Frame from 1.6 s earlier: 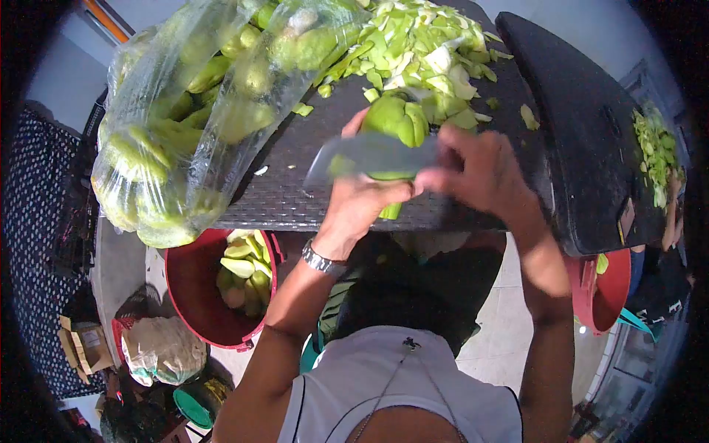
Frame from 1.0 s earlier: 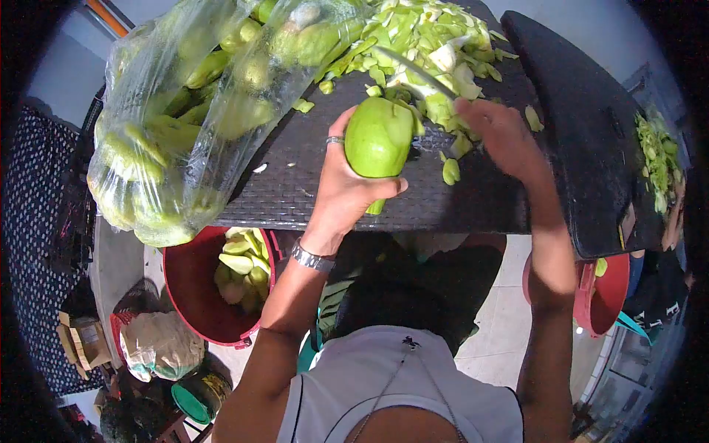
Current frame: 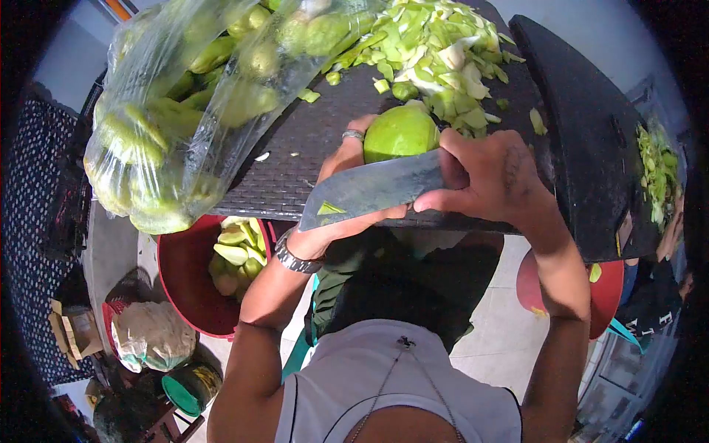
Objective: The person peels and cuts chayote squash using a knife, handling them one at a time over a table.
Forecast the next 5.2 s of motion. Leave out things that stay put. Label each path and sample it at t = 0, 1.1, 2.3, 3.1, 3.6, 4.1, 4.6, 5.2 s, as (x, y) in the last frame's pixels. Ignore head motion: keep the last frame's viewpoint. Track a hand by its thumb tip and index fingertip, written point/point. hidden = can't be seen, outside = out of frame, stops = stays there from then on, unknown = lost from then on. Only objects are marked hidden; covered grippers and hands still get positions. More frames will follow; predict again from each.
green chayote squash: (401, 144) (393, 159) (377, 152) (397, 162) (386, 147) (390, 162) (403, 160) (400, 161)
wide-bladed kitchen knife: (385, 185) (387, 161) (429, 85) (394, 148) (412, 119) (427, 93) (381, 142) (391, 139)
left hand: (416, 206)/(387, 123) (390, 209)/(379, 125) (384, 189)/(393, 147) (426, 198)/(399, 153) (411, 189)/(401, 136) (424, 224)/(411, 151) (419, 206)/(409, 146) (427, 215)/(410, 142)
right hand: (424, 205)/(464, 168) (435, 175)/(466, 157) (457, 139)/(466, 132) (421, 183)/(457, 171) (466, 127)/(470, 140) (454, 136)/(468, 148) (434, 187)/(459, 182) (451, 179)/(460, 181)

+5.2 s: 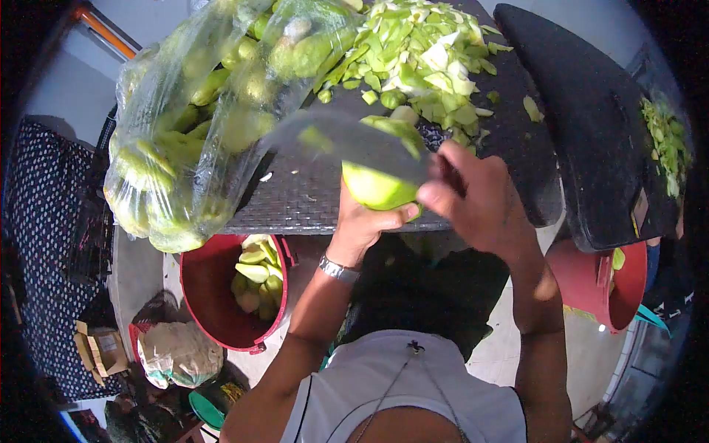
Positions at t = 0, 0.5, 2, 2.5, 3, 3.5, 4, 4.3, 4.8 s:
green chayote squash: (382, 166) (378, 166) (391, 162) (397, 168) (393, 175) (382, 160) (342, 144) (361, 144) (388, 161)
wide-bladed kitchen knife: (363, 146) (371, 142) (365, 204) (379, 211) (382, 168) (389, 109) (420, 60) (362, 143) (383, 178)
left hand: (412, 214)/(392, 147) (412, 218)/(386, 152) (352, 137)/(395, 127) (370, 160)/(386, 120) (366, 163)/(378, 117) (343, 140)/(384, 121) (291, 127)/(346, 106) (321, 128)/(360, 113) (342, 140)/(392, 130)
right hand: (420, 175)/(442, 178) (424, 182)/(450, 181) (407, 232)/(445, 210) (420, 228)/(458, 198) (426, 184)/(452, 171) (425, 119)/(452, 139) (468, 99)/(451, 73) (413, 171)/(436, 148) (421, 211)/(457, 176)

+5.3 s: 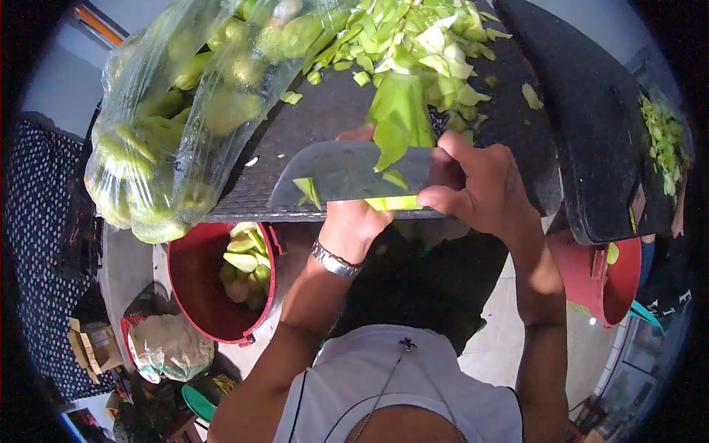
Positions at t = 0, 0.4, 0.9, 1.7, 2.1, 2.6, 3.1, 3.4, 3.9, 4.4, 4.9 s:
green chayote squash: (399, 138) (404, 136) (402, 157) (385, 142) (379, 131) (384, 135) (395, 149) (385, 137) (389, 134) (393, 136) (396, 134)
wide-bladed kitchen knife: (363, 173) (370, 174) (403, 110) (442, 50) (364, 135) (373, 156) (385, 121) (375, 142) (356, 180) (373, 175) (368, 165)
left hand: (345, 127)/(391, 121) (351, 123)/(401, 117) (362, 129)/(411, 125) (343, 126)/(401, 112) (340, 113)/(382, 106) (327, 136)/(371, 123) (352, 142)/(397, 122) (332, 135)/(392, 100) (357, 111)/(395, 106) (350, 116)/(389, 110) (356, 116)/(392, 113)
right hand: (415, 201)/(449, 165) (422, 198)/(457, 167) (441, 150)/(463, 138) (469, 98)/(472, 83) (413, 171)/(442, 149) (418, 187)/(451, 157) (429, 157)/(451, 133) (457, 83)/(465, 104) (407, 207)/(440, 171) (422, 190)/(454, 155) (414, 186)/(446, 154)

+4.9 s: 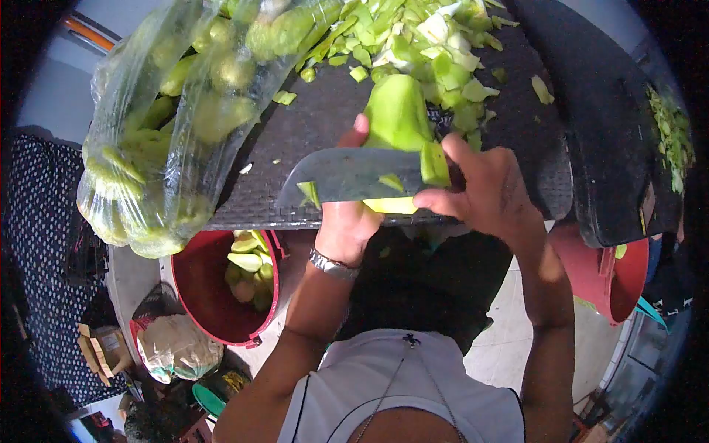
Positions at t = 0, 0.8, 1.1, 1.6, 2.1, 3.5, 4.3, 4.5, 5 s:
green chayote squash: (397, 140) (376, 140) (386, 138) (393, 155) (390, 156) (390, 156) (378, 136) (378, 128) (389, 140)
wide-bladed kitchen knife: (366, 176) (407, 80) (357, 195) (391, 129) (420, 86) (386, 136) (428, 54) (353, 171) (368, 175)
left hand: (351, 121)/(391, 115) (324, 119)/(373, 108) (337, 132)/(376, 121) (340, 137)/(390, 131) (340, 140)/(397, 128) (344, 146)/(401, 129) (330, 114)/(375, 104) (341, 116)/(388, 109) (345, 133)/(392, 119)
right hand: (417, 200)/(452, 161) (449, 127)/(467, 138) (411, 215)/(446, 168) (437, 167)/(466, 132) (459, 116)/(477, 95) (431, 169)/(462, 134) (465, 112)/(480, 116) (412, 207)/(448, 168) (420, 216)/(456, 165)

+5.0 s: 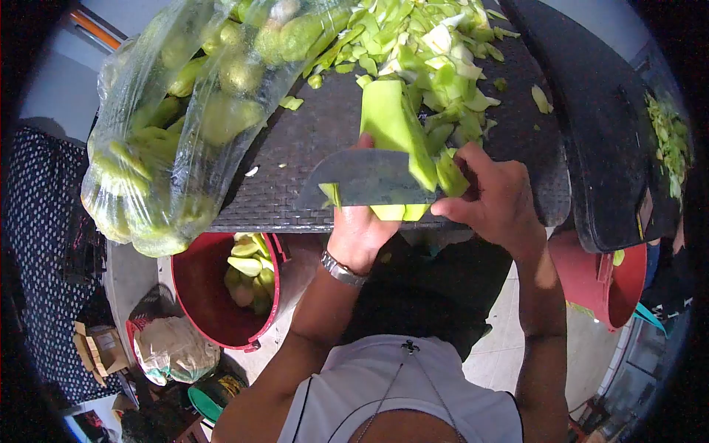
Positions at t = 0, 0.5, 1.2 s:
green chayote squash: (394, 146) (396, 149) (401, 173)
wide-bladed kitchen knife: (374, 179) (387, 181) (460, 60)
left hand: (352, 139)/(398, 126) (358, 168)/(401, 134) (335, 157)/(420, 136)
right hand: (424, 220)/(459, 171) (435, 207)/(464, 163) (480, 102)/(497, 104)

